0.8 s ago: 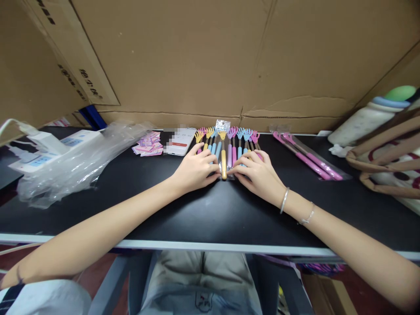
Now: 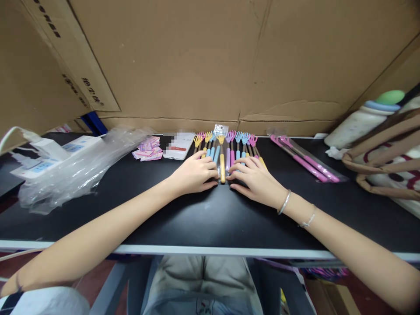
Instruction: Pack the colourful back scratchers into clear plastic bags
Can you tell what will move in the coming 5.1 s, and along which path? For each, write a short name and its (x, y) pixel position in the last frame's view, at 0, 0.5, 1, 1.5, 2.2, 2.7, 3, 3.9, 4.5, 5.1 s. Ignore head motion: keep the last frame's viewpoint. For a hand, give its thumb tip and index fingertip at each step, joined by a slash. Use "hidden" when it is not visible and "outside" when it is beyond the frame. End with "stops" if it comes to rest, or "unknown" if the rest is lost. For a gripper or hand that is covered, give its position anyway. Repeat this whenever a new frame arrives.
yellow back scratcher in clear plastic bag: (222, 157) (222, 157) (223, 155) (226, 154) (228, 156) (226, 157) (227, 157) (226, 136) (223, 145) (221, 147)
left hand: (218, 180)/(215, 179) (218, 176)/(212, 178) (222, 172)/(214, 172) (229, 175)/(232, 174) (225, 170)/(234, 165) (224, 171)/(215, 184) (226, 171)/(218, 182) (223, 182)/(220, 182) (225, 186)/(222, 186) (230, 185)/(223, 185)
right hand: (231, 184)/(229, 181) (231, 183)/(231, 181) (230, 181)/(227, 180) (227, 183)/(222, 194) (227, 170)/(226, 190) (227, 174)/(225, 190) (227, 177)/(223, 189) (227, 182)/(230, 177) (227, 184)/(229, 172) (227, 180)/(227, 169)

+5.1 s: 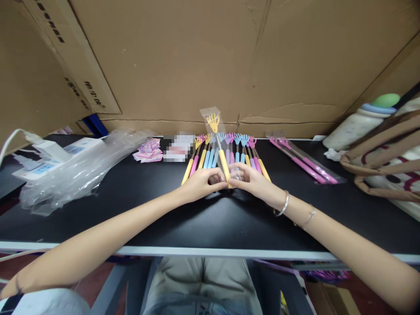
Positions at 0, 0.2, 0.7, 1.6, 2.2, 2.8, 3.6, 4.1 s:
yellow back scratcher in clear plastic bag: (220, 149) (220, 149) (220, 149) (217, 156) (221, 152) (237, 175) (294, 149) hidden
left hand: (229, 186)/(223, 186) (229, 187)/(224, 187) (230, 185)/(226, 186) (191, 131)/(192, 138) (192, 139)/(192, 139) (208, 152)/(209, 152) (204, 165)/(212, 161) (203, 164)/(210, 165)
right hand: (227, 182)/(227, 171) (226, 182)/(227, 171) (228, 181)/(227, 167) (248, 179)/(237, 168) (252, 159)/(247, 153) (239, 177)/(233, 177) (293, 145)/(286, 145) unknown

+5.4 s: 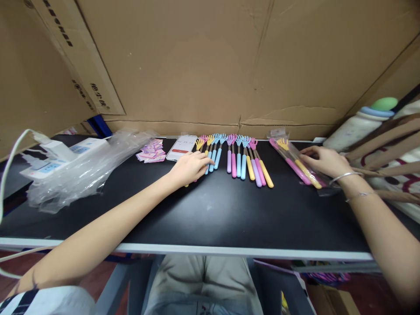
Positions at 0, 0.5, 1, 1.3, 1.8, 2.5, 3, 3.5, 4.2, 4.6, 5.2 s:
clear plastic bag: hidden hidden hidden hidden hidden hidden hidden (129, 144) (189, 181) stops
left hand: (206, 165)/(212, 165) (207, 165)/(213, 165) (207, 165)/(213, 165) (208, 166)/(213, 165) (207, 166)/(213, 165) (206, 160)/(209, 160) (146, 135)/(141, 133) (141, 130)/(137, 131) (225, 174)/(221, 170) (225, 176)/(220, 175) (224, 176)/(218, 176)

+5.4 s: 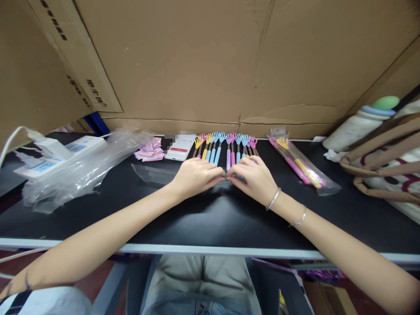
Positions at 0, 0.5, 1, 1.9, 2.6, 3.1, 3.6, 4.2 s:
clear plastic bag: (185, 178) (188, 178) (191, 177) (198, 176) (208, 178) (230, 165) (224, 170) (212, 163)
left hand: (225, 177)/(217, 176) (225, 178)/(217, 176) (223, 175)/(218, 175) (219, 174)/(218, 173) (214, 178)/(214, 173) (209, 169)/(205, 173) (204, 169)/(201, 174) (213, 159)/(217, 150)
right hand: (229, 175)/(231, 178) (228, 177)/(230, 178) (230, 174)/(230, 176) (233, 172)/(230, 176) (235, 177)/(237, 175) (275, 132)/(274, 143) (294, 128)/(293, 136) (246, 156)/(243, 156)

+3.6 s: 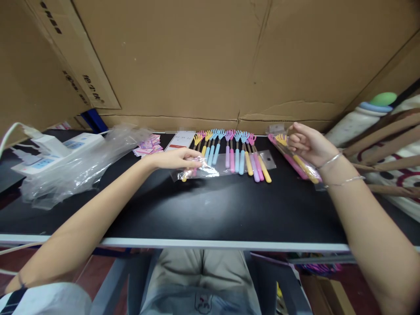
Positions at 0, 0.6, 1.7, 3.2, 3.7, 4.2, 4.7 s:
clear plastic bag: (223, 166) (211, 160) (236, 163) (228, 159) (226, 155) (224, 154) (222, 151)
yellow back scratcher: (261, 160) (261, 160) (261, 160) (261, 160) (263, 160) (272, 153) (277, 138)
left hand: (203, 165)/(200, 170) (212, 155)/(216, 147) (228, 191)/(233, 161) (228, 177)/(225, 176) (223, 173)/(223, 176) (221, 173)/(220, 176) (219, 173)/(222, 174)
right hand: (293, 123)/(292, 132) (245, 152)/(242, 152) (248, 148)/(248, 136) (263, 149)/(261, 146) (259, 158)/(261, 153) (268, 154)/(269, 147) (272, 140)/(274, 129)

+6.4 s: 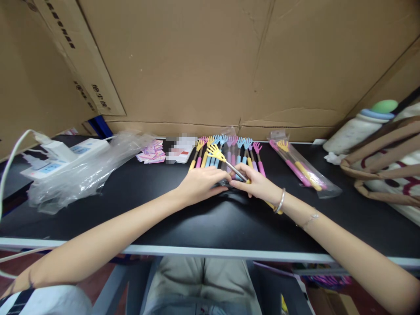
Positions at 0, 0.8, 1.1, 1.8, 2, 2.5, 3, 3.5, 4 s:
clear plastic bag: (228, 157) (225, 165) (225, 172) (205, 177) (201, 179) (197, 176) (192, 177) (191, 179) (188, 181)
yellow back scratcher: (243, 177) (262, 161) (261, 161) (255, 166) (251, 167) (254, 168) (249, 174) (253, 170) (248, 173)
left hand: (226, 187)/(227, 182) (221, 174)/(229, 175) (226, 189)/(232, 170) (224, 195)/(225, 170) (224, 193)/(226, 169) (223, 181)/(224, 164) (225, 184)/(230, 166) (224, 181)/(228, 165) (222, 179)/(226, 162)
right hand: (228, 184)/(232, 176) (253, 161)/(252, 154) (249, 162)/(249, 159) (241, 172)/(241, 164) (237, 173)/(237, 163) (241, 165)/(237, 160) (234, 172)/(231, 164) (242, 164)/(239, 158) (237, 166)/(232, 159)

